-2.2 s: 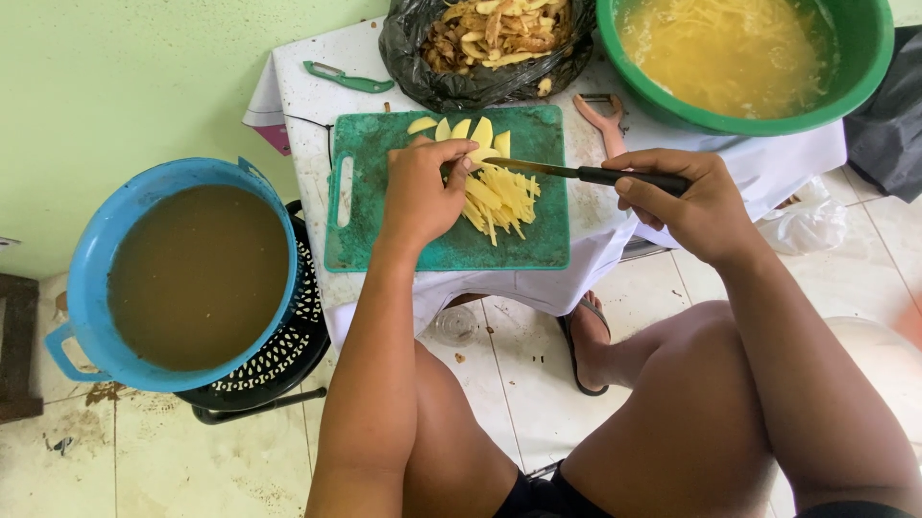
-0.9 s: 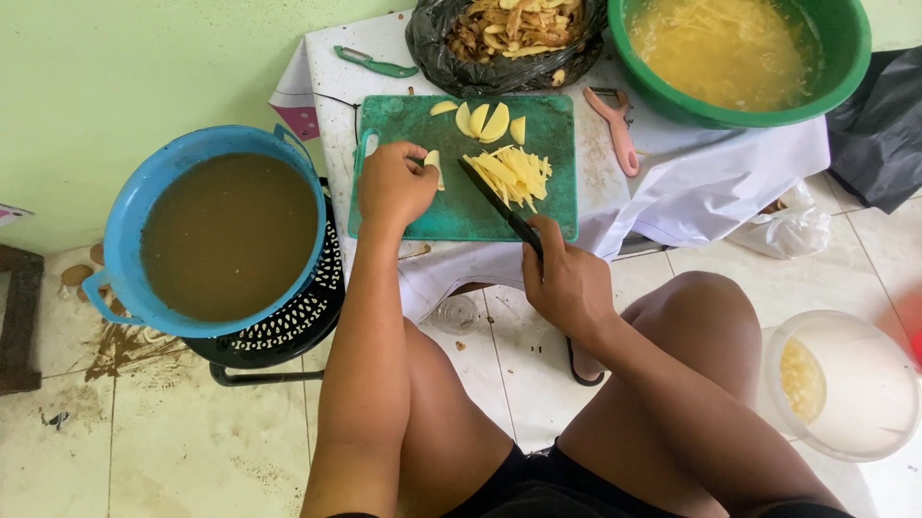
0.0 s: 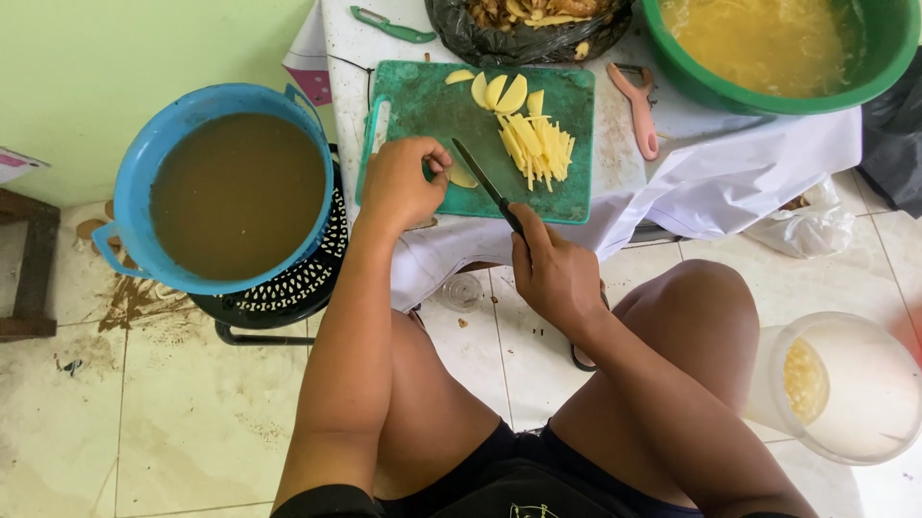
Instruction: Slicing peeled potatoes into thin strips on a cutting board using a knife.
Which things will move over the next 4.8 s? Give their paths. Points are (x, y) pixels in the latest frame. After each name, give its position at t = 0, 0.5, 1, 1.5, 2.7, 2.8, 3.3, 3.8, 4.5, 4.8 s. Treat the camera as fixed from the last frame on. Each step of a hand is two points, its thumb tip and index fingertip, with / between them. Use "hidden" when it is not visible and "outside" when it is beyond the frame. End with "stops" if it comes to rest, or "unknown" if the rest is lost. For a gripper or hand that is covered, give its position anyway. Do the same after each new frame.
black-handled knife: (503, 206) (490, 202) (486, 200) (509, 184) (473, 186) (485, 181) (480, 199) (475, 198) (477, 193) (476, 201)
right hand: (520, 235)/(514, 204) (513, 235)/(498, 207) (506, 230)/(492, 206) (528, 217)/(511, 189) (497, 219)/(479, 192) (506, 215)/(490, 184) (502, 232)/(485, 208) (505, 234)/(479, 205) (497, 226)/(482, 199) (497, 234)/(479, 206)

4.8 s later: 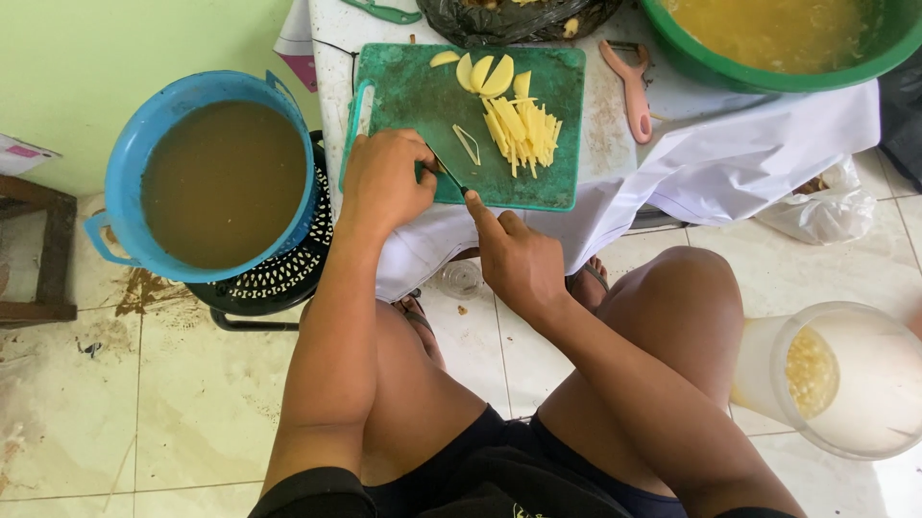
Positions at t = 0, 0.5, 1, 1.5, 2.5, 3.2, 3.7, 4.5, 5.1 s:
black-handled knife: (464, 190) (463, 188) (458, 160) (460, 182) (475, 165) (458, 198) (466, 193) (514, 168) (591, 135)
left hand: (422, 175)/(436, 173) (422, 174)/(435, 171) (421, 175)/(435, 174) (416, 171)/(427, 169) (415, 168)/(428, 166) (390, 140)/(408, 136) (430, 171)/(437, 170) (513, 165)/(496, 142) (483, 88)/(489, 80)
right hand: (486, 224)/(467, 195) (491, 226)/(465, 196) (482, 196)/(463, 161) (480, 216)/(463, 188) (496, 202)/(477, 170) (487, 232)/(459, 207) (504, 232)/(469, 198) (531, 202)/(505, 177) (611, 170)/(612, 144)

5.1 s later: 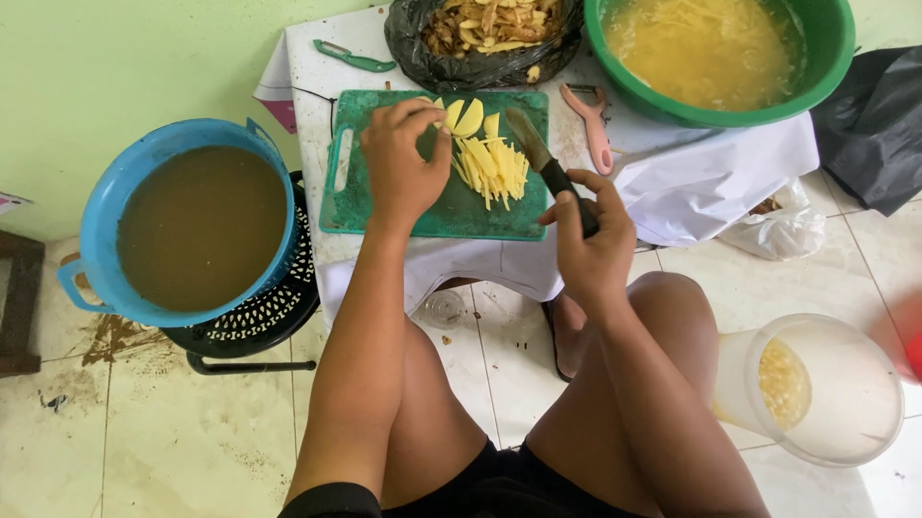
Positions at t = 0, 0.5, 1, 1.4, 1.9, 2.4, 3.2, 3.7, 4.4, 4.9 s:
black-handled knife: (547, 167) (564, 149) (548, 136) (536, 145) (502, 194) (501, 215) (448, 215) (444, 216) (434, 202) (442, 209)
small potato wedge: (491, 125) (483, 113) (474, 101) (456, 109) (393, 133) (386, 159) (418, 190) stops
left hand: (445, 127)/(451, 119) (493, 108)/(498, 123) (485, 117)/(478, 96) (455, 121)/(459, 104) (387, 137)/(391, 129) (378, 156)/(384, 156) (407, 196)/(413, 192) stops
right hand: (568, 198)/(567, 174) (605, 157)/(592, 148) (587, 150)/(575, 136) (581, 156)/(564, 145) (541, 209)/(529, 194) (523, 240)/(522, 221) (472, 249)/(453, 216) (470, 251)/(449, 218) (465, 239)/(436, 203) (472, 246)/(446, 212)

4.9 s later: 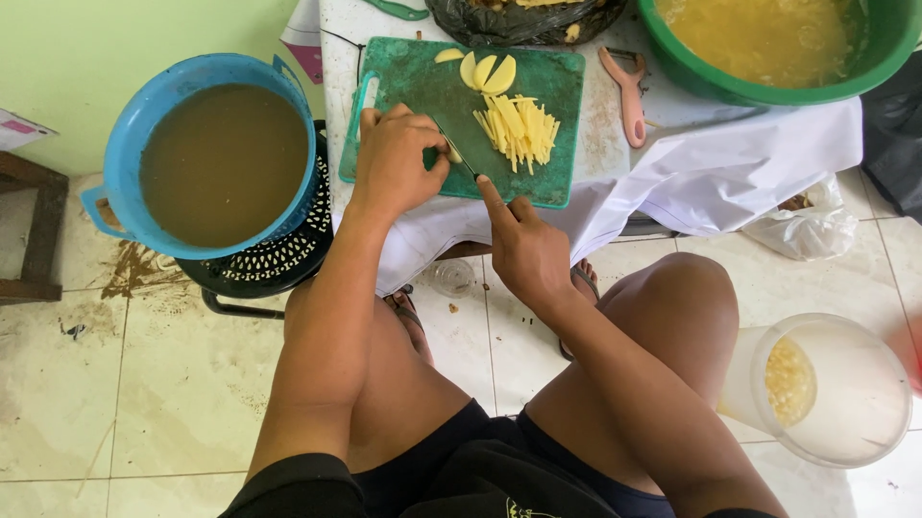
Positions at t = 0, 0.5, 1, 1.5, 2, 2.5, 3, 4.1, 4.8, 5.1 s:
black-handled knife: (475, 176) (474, 176) (465, 162) (474, 168) (470, 169) (465, 160) (487, 170) (469, 180) (480, 164) (468, 177)
right hand: (501, 216)/(479, 179) (501, 216)/(477, 178) (492, 204)/(467, 163) (499, 208)/(477, 171) (499, 207)/(475, 170) (493, 202)/(468, 161) (503, 212)/(491, 172) (484, 233)/(479, 184) (489, 216)/(491, 167) (482, 229)/(480, 180)

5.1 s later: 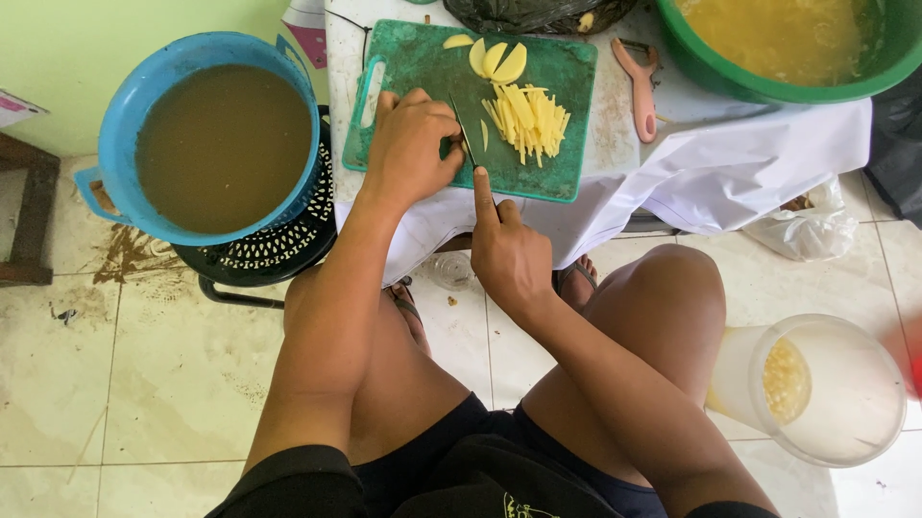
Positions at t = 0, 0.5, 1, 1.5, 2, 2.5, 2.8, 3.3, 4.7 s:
black-handled knife: (475, 167) (472, 147) (475, 163) (473, 144) (478, 156) (473, 158) (475, 144) (478, 157) (482, 164)
left hand: (454, 144)/(454, 147) (456, 143)/(455, 148) (454, 144)/(452, 148) (452, 144)/(451, 149) (446, 147)/(445, 150) (446, 146)/(452, 150) (452, 140)/(451, 146) (435, 136)/(434, 148) (407, 105)/(430, 102)
right hand: (488, 221)/(487, 171) (486, 202)/(482, 150) (491, 212)/(484, 164) (487, 197)/(484, 146) (496, 206)/(489, 159) (494, 209)/(484, 159) (495, 197)/(487, 146) (498, 208)/(488, 159) (504, 205)/(491, 161)

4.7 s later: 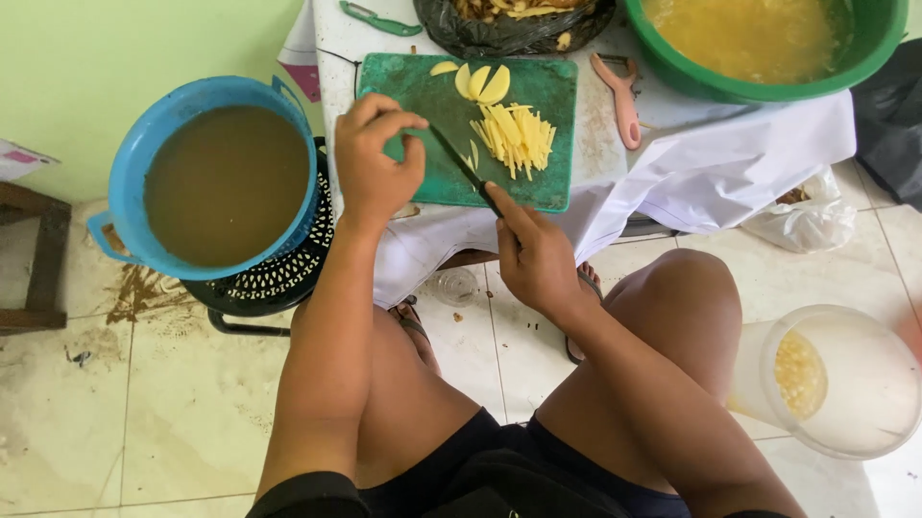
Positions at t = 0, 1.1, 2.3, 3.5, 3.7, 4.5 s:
black-handled knife: (480, 186) (497, 173) (478, 184) (581, 135) (580, 139) (565, 134)
half-moon potato slice: (496, 86) (496, 86) (496, 86) hidden hidden (523, 83)
left hand: (405, 136)/(426, 132) (467, 174)/(484, 166) (455, 129)/(470, 135) (499, 94)/(499, 79) (499, 97)/(509, 82) (526, 84)/(522, 70)
right hand: (503, 223)/(487, 183) (521, 214)/(494, 184) (501, 220)/(483, 192) (627, 155)/(608, 141) (626, 158)/(607, 144) (599, 163)/(590, 139)

